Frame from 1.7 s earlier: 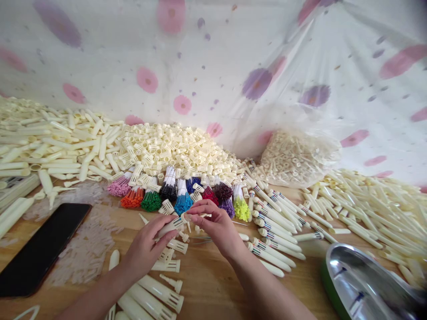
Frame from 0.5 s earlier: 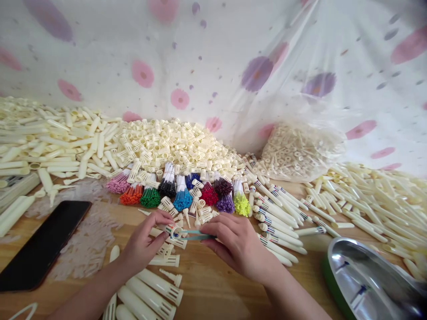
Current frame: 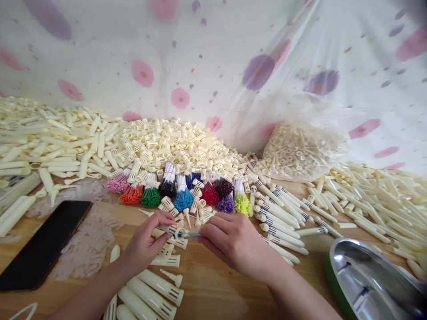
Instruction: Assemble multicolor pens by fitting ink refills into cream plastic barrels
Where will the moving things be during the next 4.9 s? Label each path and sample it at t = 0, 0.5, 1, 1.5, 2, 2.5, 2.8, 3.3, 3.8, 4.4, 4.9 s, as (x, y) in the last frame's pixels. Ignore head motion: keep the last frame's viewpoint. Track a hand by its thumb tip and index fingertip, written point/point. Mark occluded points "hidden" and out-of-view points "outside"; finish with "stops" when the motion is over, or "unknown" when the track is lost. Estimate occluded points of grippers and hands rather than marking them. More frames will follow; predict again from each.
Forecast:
cream slotted pen barrel: (168, 231) (174, 231) (177, 232) (179, 234) (173, 227) (172, 228) (170, 227) (171, 227) (202, 204) (192, 217) (188, 220)
teal metal tweezers: (195, 235) (199, 229) (202, 232) (199, 234) (216, 230) (221, 245) stops
left hand: (168, 231)/(172, 226) (173, 233)/(183, 221) (173, 237)/(187, 222) (176, 240)/(190, 222) (175, 233)/(179, 221) (176, 231)/(175, 223) (175, 231)/(175, 222) (177, 229)/(177, 220) (213, 207)/(210, 206) (197, 220)/(197, 212) (190, 225)/(193, 216)
right hand: (202, 236)/(206, 242) (206, 230)/(212, 239) (209, 229)/(211, 235) (210, 230)/(212, 236) (216, 230)/(219, 231) (213, 193)/(208, 191) (211, 190)/(208, 190) (211, 204)/(203, 198) (211, 210)/(206, 206) (249, 196)/(251, 194) (241, 199)/(243, 199)

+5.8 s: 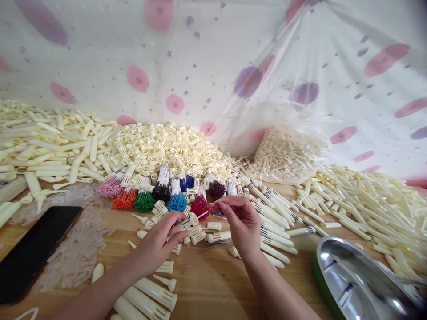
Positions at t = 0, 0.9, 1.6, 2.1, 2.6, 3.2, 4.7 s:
cream slotted pen barrel: (181, 226) (179, 227) (181, 229) (176, 226) (172, 232) (172, 227) (178, 230)
teal metal tweezers: (216, 244) (216, 244) (216, 244) (216, 244) (207, 238) (211, 206) (211, 230)
red-tipped ink refill: (203, 214) (192, 219) (189, 226) hidden hidden hidden hidden
left hand: (184, 229)/(187, 222) (186, 230)/(184, 224) (186, 232)/(185, 225) (182, 228)/(181, 221) (174, 231)/(174, 228) (172, 229)/(173, 224) (182, 234)/(186, 225)
right hand: (221, 205)/(223, 204) (198, 216)/(200, 218) (197, 217)/(198, 222) (209, 230)/(210, 231) (210, 238)/(209, 237) (213, 213)/(208, 208) (213, 233)/(208, 235)

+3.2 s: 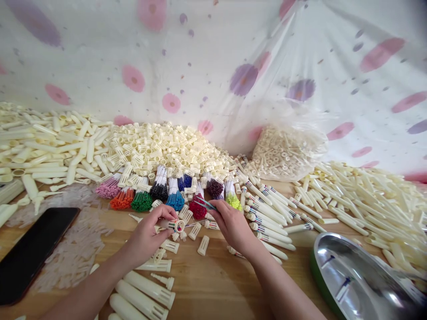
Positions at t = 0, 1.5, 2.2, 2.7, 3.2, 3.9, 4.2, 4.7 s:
cream slotted pen barrel: (169, 226) (175, 229) (181, 233) (174, 226) (171, 231) (171, 229) (168, 222) (170, 223)
teal metal tweezers: (206, 204) (204, 228) (204, 229) (210, 220) (195, 241) (209, 214) (199, 233) (201, 251)
left hand: (170, 228)/(170, 223) (179, 233)/(184, 223) (181, 237)/(194, 224) (179, 230)/(181, 222) (173, 231)/(174, 231) (180, 231)/(173, 226) (175, 223)/(169, 220) (175, 224)/(169, 222)
right hand: (210, 212)/(205, 207) (209, 231)/(204, 233) (212, 233)/(205, 233) (216, 224)/(213, 220) (202, 248)/(192, 235) (210, 223)/(207, 221) (200, 237)/(205, 237) (218, 181)/(219, 181)

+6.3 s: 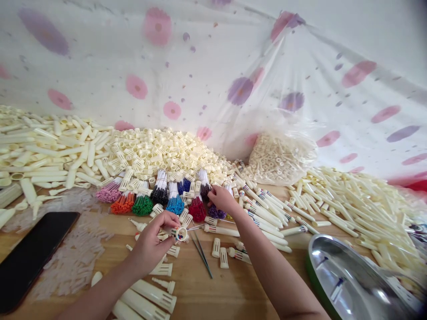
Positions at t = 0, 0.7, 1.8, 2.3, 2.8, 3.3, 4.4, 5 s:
cream slotted pen barrel: (172, 234) (174, 222) (177, 231) stops
brown-tipped ink refill: (209, 189) (218, 188) (210, 218) (202, 223) (193, 222) (191, 223) (185, 226) (184, 229)
left hand: (173, 233)/(173, 230) (178, 222)/(183, 221) (182, 235)/(182, 229) (181, 237)/(181, 229) (180, 234)/(179, 228) (178, 231)/(177, 226) (177, 231)/(178, 226) (182, 234)/(179, 230)
right hand: (211, 194)/(209, 197) (232, 193)/(232, 197) (223, 212)/(223, 215) (210, 219)/(211, 222) (199, 223)/(195, 225) (198, 220)/(195, 222) (191, 222)/(189, 227) (197, 227)/(192, 227)

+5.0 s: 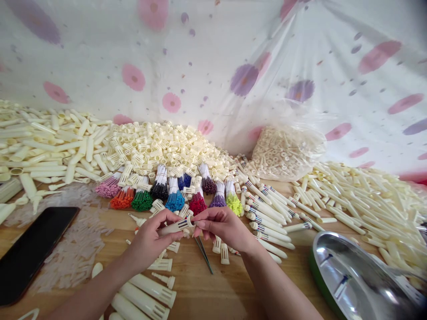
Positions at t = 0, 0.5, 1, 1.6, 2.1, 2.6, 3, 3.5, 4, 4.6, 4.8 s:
right hand: (196, 223)/(191, 224) (193, 224)/(190, 228) (194, 233)/(193, 238) (227, 193)/(224, 192) (222, 203)/(224, 202) (225, 202)/(225, 198) (231, 204)/(231, 209) (223, 203)/(222, 207) (223, 203)/(223, 210) (223, 215)/(224, 216) (224, 215)/(226, 210)

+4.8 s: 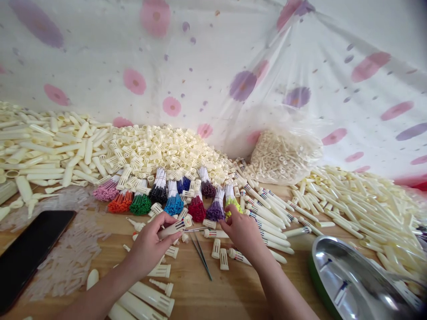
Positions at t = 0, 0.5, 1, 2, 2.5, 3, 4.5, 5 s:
cream slotted pen barrel: (174, 228) (174, 229) (175, 230) (178, 233) (178, 233) (174, 237) (181, 244) (183, 239)
teal metal tweezers: (201, 255) (201, 255) (201, 255) (201, 255) (201, 255) (201, 255) (205, 242) (206, 238)
purple-tipped ink refill: (221, 211) (212, 216) (208, 222) (204, 229) (198, 230) (192, 231) hidden hidden
left hand: (179, 230)/(176, 227) (180, 232)/(179, 226) (180, 233)/(185, 222) (183, 236)/(188, 225) (182, 235)/(187, 224) (172, 234)/(176, 232) (180, 249)/(196, 235) (180, 244)/(191, 230)
right hand: (223, 219)/(225, 214) (231, 219)/(229, 225) (230, 218)/(229, 224) (219, 226)/(216, 231) (201, 239)/(199, 224) (206, 229)/(212, 237) (214, 240)/(215, 246) (211, 236)/(219, 246)

